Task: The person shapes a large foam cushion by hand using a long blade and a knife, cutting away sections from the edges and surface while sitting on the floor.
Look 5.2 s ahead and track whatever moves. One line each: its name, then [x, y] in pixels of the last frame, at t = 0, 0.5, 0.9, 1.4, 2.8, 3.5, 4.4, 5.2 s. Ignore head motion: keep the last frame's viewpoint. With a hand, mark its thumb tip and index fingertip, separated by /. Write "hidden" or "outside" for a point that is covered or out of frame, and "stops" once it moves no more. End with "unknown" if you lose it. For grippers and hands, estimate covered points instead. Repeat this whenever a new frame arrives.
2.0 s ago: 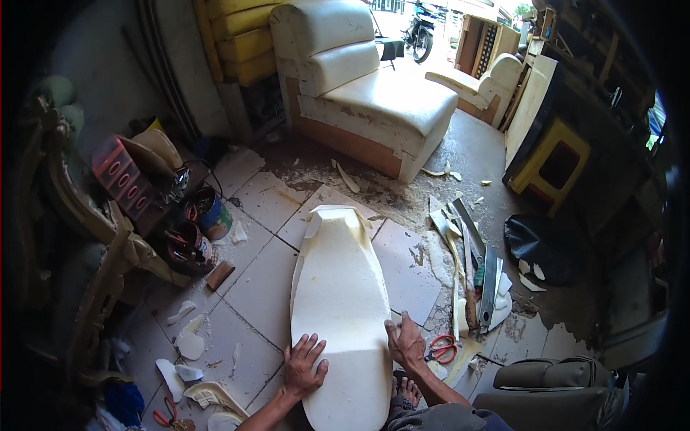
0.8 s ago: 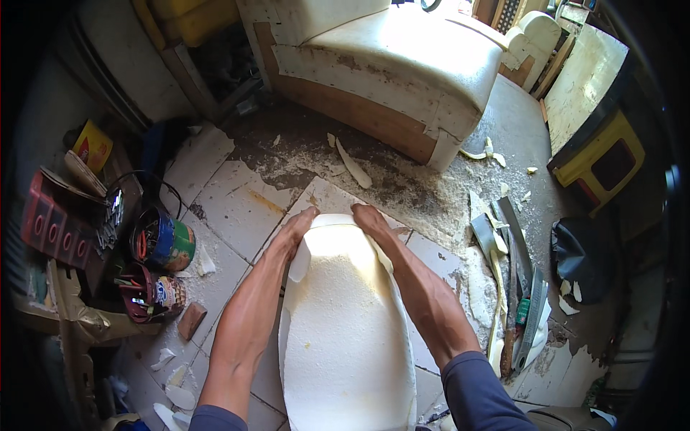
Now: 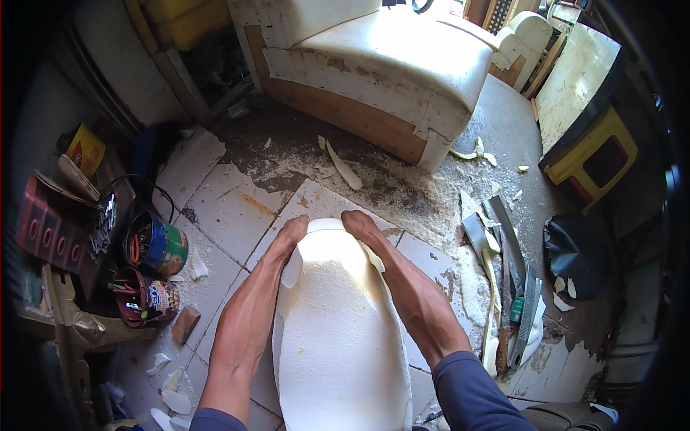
left hand: [305, 218]/[307, 229] [305, 201]/[319, 215] outside/[196, 15] unknown
right hand: [342, 221]/[346, 227] [344, 205]/[349, 209] outside unknown

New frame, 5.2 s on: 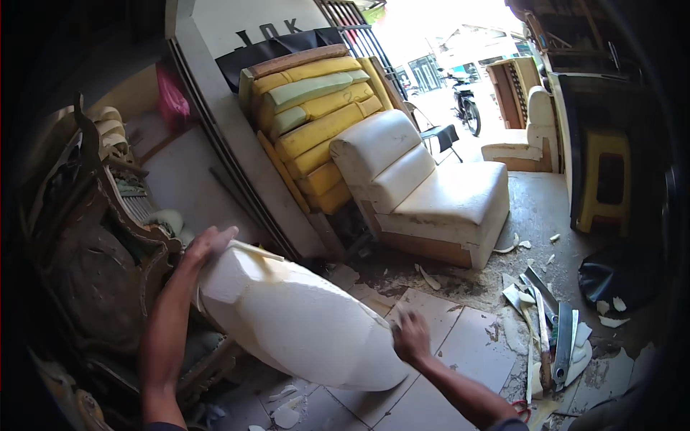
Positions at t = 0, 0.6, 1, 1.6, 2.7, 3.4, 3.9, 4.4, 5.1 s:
foam motorcycle seat cushion: [302, 320] [356, 364] [449, 350] [449, 347] [460, 354] [462, 353] [460, 354] [452, 357] [454, 357]
long knife with wooden handle: [543, 337] [543, 337] [543, 337] [557, 342] [392, 410] [391, 391] [404, 389] [390, 402] [385, 413]
bent yellowish foam strip: hidden hidden [384, 401] [408, 393] [428, 408] [383, 380] [343, 373] stops
left hand: [234, 229]/[218, 236] [252, 351]/[268, 360] [375, 418]/[392, 415] [403, 405]/[402, 406] [405, 417]/[428, 420] [403, 416]/[425, 421] [410, 416]/[425, 421] [409, 424]/[423, 423] [410, 426]/[425, 423]
right hand: [389, 328]/[394, 313] [411, 399]/[413, 389] [540, 392]/[550, 381] [571, 372]/[583, 361] outside outside outside outside outside

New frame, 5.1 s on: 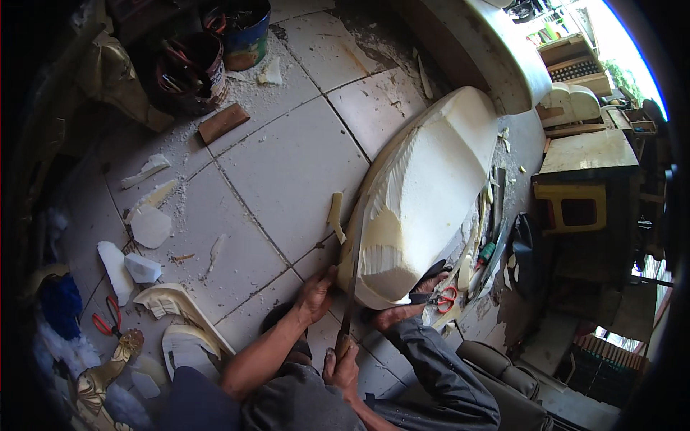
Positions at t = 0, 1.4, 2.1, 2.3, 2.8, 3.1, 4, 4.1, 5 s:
foam motorcycle seat cushion: [420, 197] [413, 197] [414, 194] [415, 192] [382, 177] [383, 168] [374, 156] [374, 160] [366, 135]
long knife with wooden handle: [354, 278] [338, 242] [431, 245] [419, 247] [434, 242] [451, 121] [426, 110] [421, 124] [413, 94]
thin white foam shaving: hidden [331, 265] [234, 145] stops
left hand: [332, 266]/[343, 262] [332, 266]/[327, 266] [329, 237]/[327, 238] [336, 227]/[339, 248] [282, 186]/[286, 199] [301, 234]/[291, 205] [242, 155]/[252, 156] [252, 171]/[267, 165] [259, 146]/[269, 136]
right hand: [332, 344]/[346, 329] [318, 326]/[336, 310] [375, 331]/[394, 316] [370, 334]/[385, 320] [386, 326]/[398, 316] [429, 206]/[444, 187] [422, 178]/[433, 161] [423, 180]/[435, 162] [423, 158]/[435, 152]

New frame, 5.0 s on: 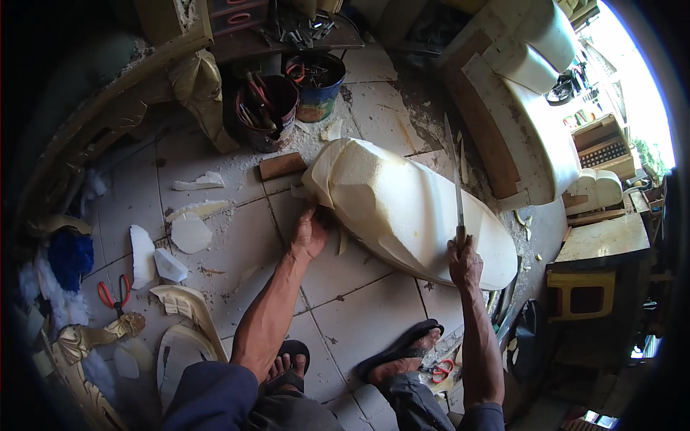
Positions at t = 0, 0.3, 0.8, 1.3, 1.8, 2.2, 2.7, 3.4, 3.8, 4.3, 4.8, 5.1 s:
foam motorcycle seat cushion: [408, 212] [409, 215] [405, 213] [407, 212] [398, 205] [394, 207] [396, 205] [390, 201] stops
long knife with wooden handle: [456, 183] [456, 188] [452, 188] [354, 188] [377, 204] [363, 199] [369, 199] [345, 204] [370, 224] [387, 248] [368, 223] [363, 219]
small pointed foam scrap: hidden hidden hidden hidden hidden hidden hidden [332, 200] [329, 213] [310, 237] [280, 200] [280, 200]
left hand: [313, 198]/[323, 191] [322, 194]/[329, 186] [314, 188]/[330, 181] [323, 203]/[334, 194] [331, 204]/[340, 192] [334, 205]/[340, 193] [338, 206]/[341, 196] [330, 210]/[330, 208] [325, 211]/[325, 219] [306, 241]/[306, 243] [337, 220]/[341, 214] [342, 223]/[343, 215]
right hand: [452, 243]/[464, 239] [451, 247]/[462, 240] [449, 245]/[460, 242] [405, 262]/[408, 228] [453, 261]/[442, 218] [440, 248]/[429, 211] [441, 245]/[429, 206] [411, 250]/[399, 212] [442, 278]/[431, 242] [453, 303]/[444, 267] [437, 287]/[432, 253] [431, 280]/[425, 245]

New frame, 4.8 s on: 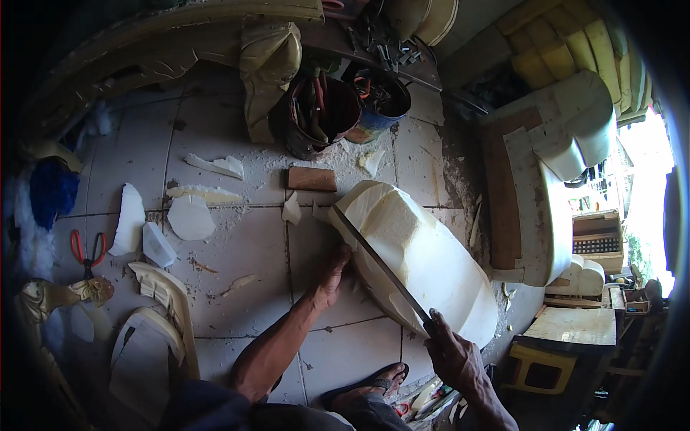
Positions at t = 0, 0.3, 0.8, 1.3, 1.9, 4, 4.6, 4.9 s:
foam motorcycle seat cushion: [416, 262] [414, 260] [415, 260] [418, 263] [424, 269] [456, 362] [428, 328] [430, 331]
long knife with wooden handle: [383, 267] [379, 261] [376, 261] [384, 274] [429, 342] [522, 369] [452, 337] [441, 320]
curved yellowish foam scrap: hidden hidden hidden hidden [339, 238] hidden [329, 251] [329, 251]
long white foam strip: hidden hidden hidden hidden hidden [394, 308] [388, 247] [387, 253]
left hand: [347, 250]/[349, 242] [350, 254]/[351, 243] [346, 259]/[347, 245] [346, 257]/[347, 246] [329, 229]/[333, 230] [403, 275]/[404, 262] [399, 261]/[389, 235] [386, 263]/[396, 245]
right hand: [431, 345]/[436, 314] [427, 338]/[433, 305] [421, 333]/[424, 302] [427, 341]/[430, 311] [446, 395]/[454, 374] [449, 427]/[457, 419] [433, 427]/[451, 404] [412, 406]/[422, 391]

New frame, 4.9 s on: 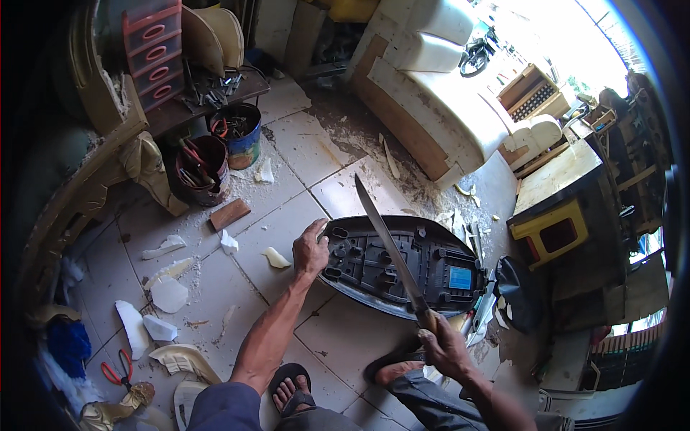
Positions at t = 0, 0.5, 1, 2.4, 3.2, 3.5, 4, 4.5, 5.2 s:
foam motorcycle seat cushion: [402, 266] [404, 271] [400, 274] [399, 273] [399, 277] [403, 282] stops
long knife with wooden handle: [392, 250] [373, 261] [332, 245] [324, 322] [417, 290] [348, 271] [327, 283] [329, 285] [335, 299]
long white foam strip: [322, 230] [324, 239] [315, 246] [255, 249] [215, 207] stops
left hand: [326, 238]/[324, 220] [322, 243]/[323, 226] [313, 240]/[312, 231] [242, 243]/[239, 240] [332, 264]/[319, 237] [310, 274]/[323, 263] [322, 266]/[322, 266] [324, 263]/[322, 266] [328, 263]/[329, 268]
right hand: [421, 334]/[425, 317] [361, 346]/[366, 333] [326, 311]/[325, 308] [359, 383]/[367, 377] [404, 367]/[405, 360] [334, 365]/[354, 340] [315, 355]/[333, 331] [323, 355]/[342, 329] [344, 368]/[356, 337]

